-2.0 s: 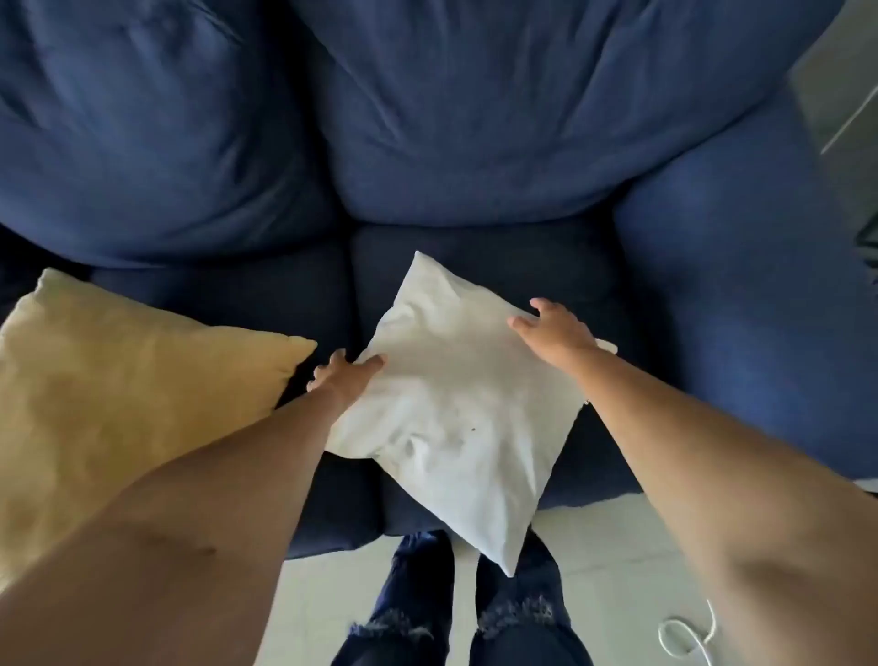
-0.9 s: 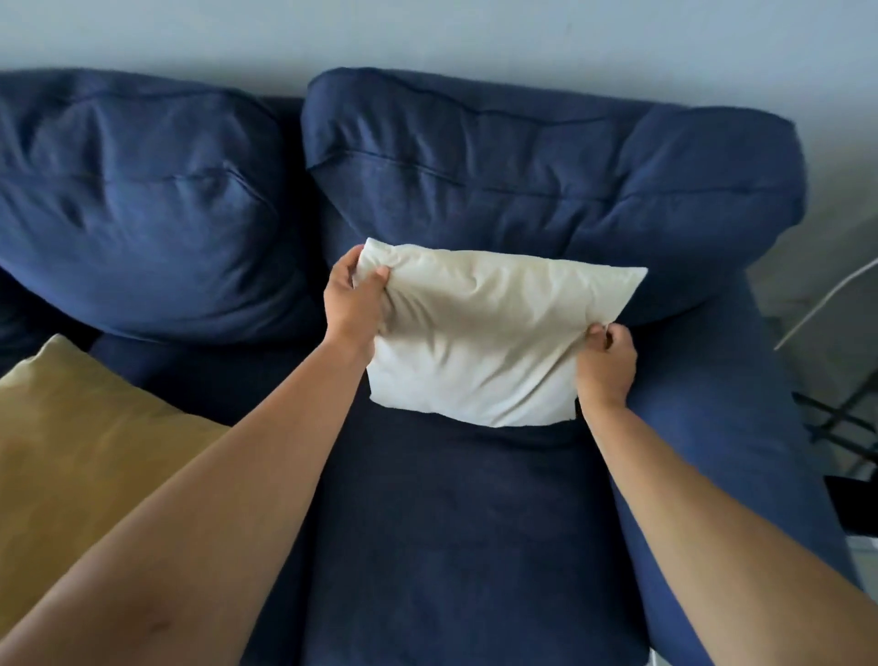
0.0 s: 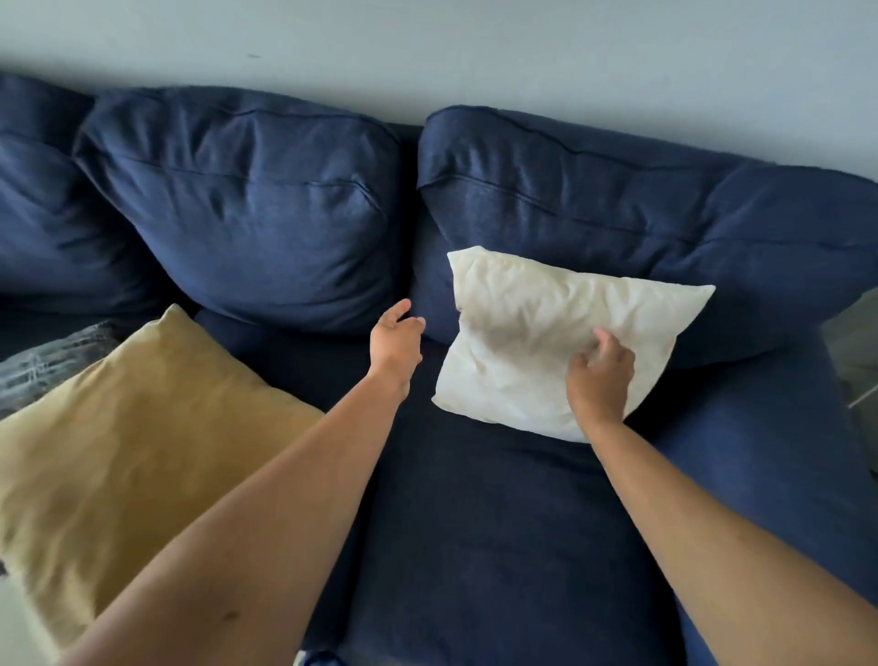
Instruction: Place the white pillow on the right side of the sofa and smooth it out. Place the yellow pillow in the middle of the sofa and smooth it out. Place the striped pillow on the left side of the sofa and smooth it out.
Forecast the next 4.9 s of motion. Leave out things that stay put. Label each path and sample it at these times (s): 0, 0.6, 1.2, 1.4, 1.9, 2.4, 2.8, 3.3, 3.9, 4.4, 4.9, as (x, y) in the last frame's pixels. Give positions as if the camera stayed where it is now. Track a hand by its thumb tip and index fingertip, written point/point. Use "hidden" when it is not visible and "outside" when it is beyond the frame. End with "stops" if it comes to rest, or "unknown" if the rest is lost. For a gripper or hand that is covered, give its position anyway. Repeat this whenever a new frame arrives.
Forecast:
yellow pillow: (130, 453) (130, 453) (151, 476) (164, 473) (164, 458) (214, 304) (247, 306) (264, 309) (280, 308) stops
striped pillow: (48, 364) (48, 364) (48, 364) (48, 364) (48, 364) (48, 364) (48, 364) (48, 364) (48, 364) (48, 364) (56, 447)
left hand: (417, 324)/(407, 302) (55, 460)/(67, 443) (5, 474)/outside (13, 475)/outside outside/(10, 444) (23, 270)/(68, 272) (85, 224)/(106, 242) (76, 229)/(82, 229) outside/(2, 289) outside outside
right hand: (583, 356)/(594, 331) (236, 399)/(236, 387) (192, 373)/(229, 365) (181, 363)/(239, 356) (163, 362)/(221, 379) (258, 275)/(280, 282) (268, 255)/(315, 262) (334, 251)/(331, 250) (167, 278)/(188, 249) outside/(31, 388) outside

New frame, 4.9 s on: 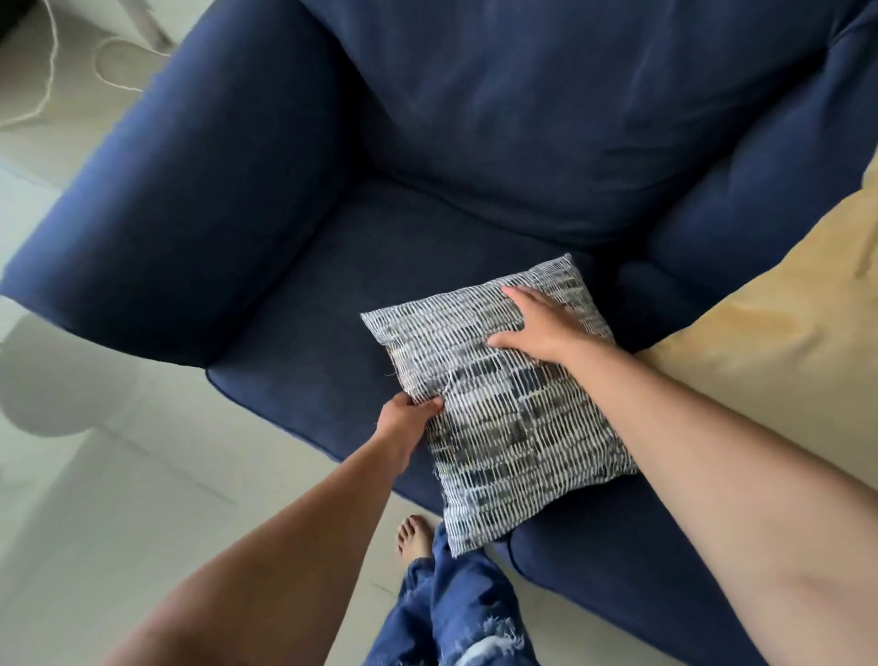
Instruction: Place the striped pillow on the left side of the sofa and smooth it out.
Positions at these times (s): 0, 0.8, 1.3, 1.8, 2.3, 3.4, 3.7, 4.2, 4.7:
striped pillow: (501, 398) (496, 233) (549, 150) (538, 207) (522, 197) (482, 88) (487, 107) stops
left hand: (443, 399)/(431, 402) (471, 155)/(490, 151) (489, 40)/outside (492, 100)/(449, 115) (483, 108)/(491, 102) outside (407, 16)/(420, 10) (415, 15)/outside outside
right hand: (490, 338)/(506, 284) (542, 194)/(558, 159) (620, 173)/(631, 186) (697, 180)/(709, 223) (618, 177)/(622, 180) (663, 73)/(653, 85) (636, 68)/(686, 78) (671, 78)/(671, 98) (720, 65)/(713, 64)

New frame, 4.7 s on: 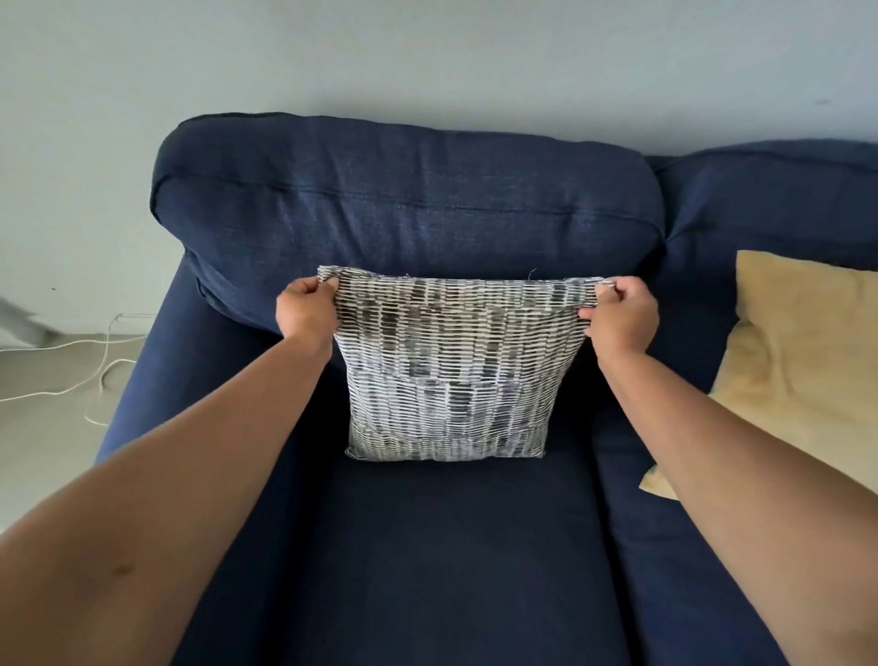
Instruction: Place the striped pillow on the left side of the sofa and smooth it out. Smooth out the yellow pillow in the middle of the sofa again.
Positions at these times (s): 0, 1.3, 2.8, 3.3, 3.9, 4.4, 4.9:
yellow pillow: (807, 371) (807, 371) (807, 371) (807, 371) outside outside outside
left hand: (331, 277)/(332, 282) (367, 366)/(366, 375) (466, 363)/(466, 312) (787, 339)/(740, 305) (800, 261)/(793, 261) (865, 286)/(849, 237) (857, 329)/(844, 284)
right hand: (611, 288)/(604, 286) (564, 366)/(559, 363) (560, 385)/(556, 341) outside outside outside outside

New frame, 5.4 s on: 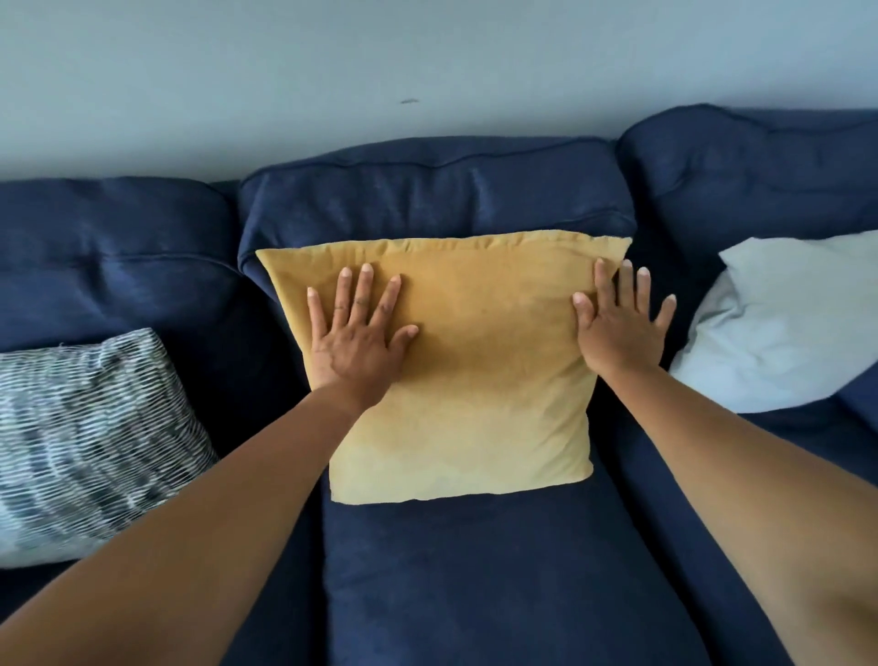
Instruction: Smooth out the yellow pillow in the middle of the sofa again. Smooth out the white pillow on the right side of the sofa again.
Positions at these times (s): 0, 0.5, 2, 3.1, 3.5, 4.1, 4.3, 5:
white pillow: (789, 323) (789, 323) (789, 323) (789, 323) (789, 323) (783, 322) (796, 318) (815, 309)
yellow pillow: (460, 364) (460, 364) (489, 366) (454, 368) stops
left hand: (411, 320)/(391, 273) (400, 323)/(386, 273) (420, 347)/(330, 316) (529, 341)/(515, 316) (747, 318)/(721, 316) (761, 254)/(743, 262) (759, 246)/(753, 256) (773, 277)/(764, 274)
right hand: (584, 293)/(605, 263) (523, 305)/(536, 265) (589, 315)/(623, 288) (673, 333)/(664, 304) outside outside outside outside

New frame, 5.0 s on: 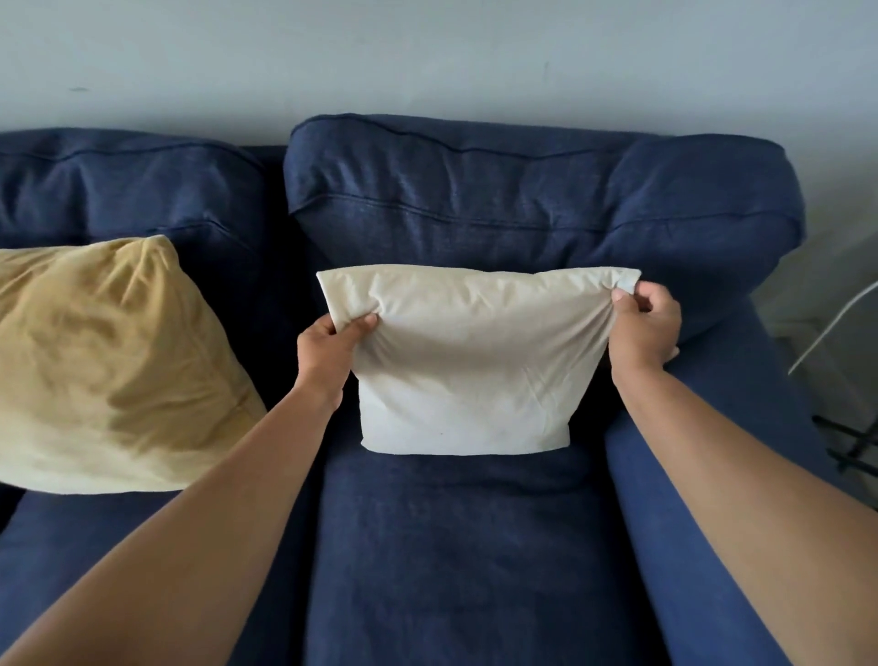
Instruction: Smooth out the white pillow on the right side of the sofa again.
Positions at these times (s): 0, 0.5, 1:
left hand: (376, 318)/(370, 313) (435, 317)/(409, 264) (413, 328)/(395, 277)
right hand: (619, 291)/(622, 289) (519, 315)/(534, 267) (542, 314)/(568, 273)

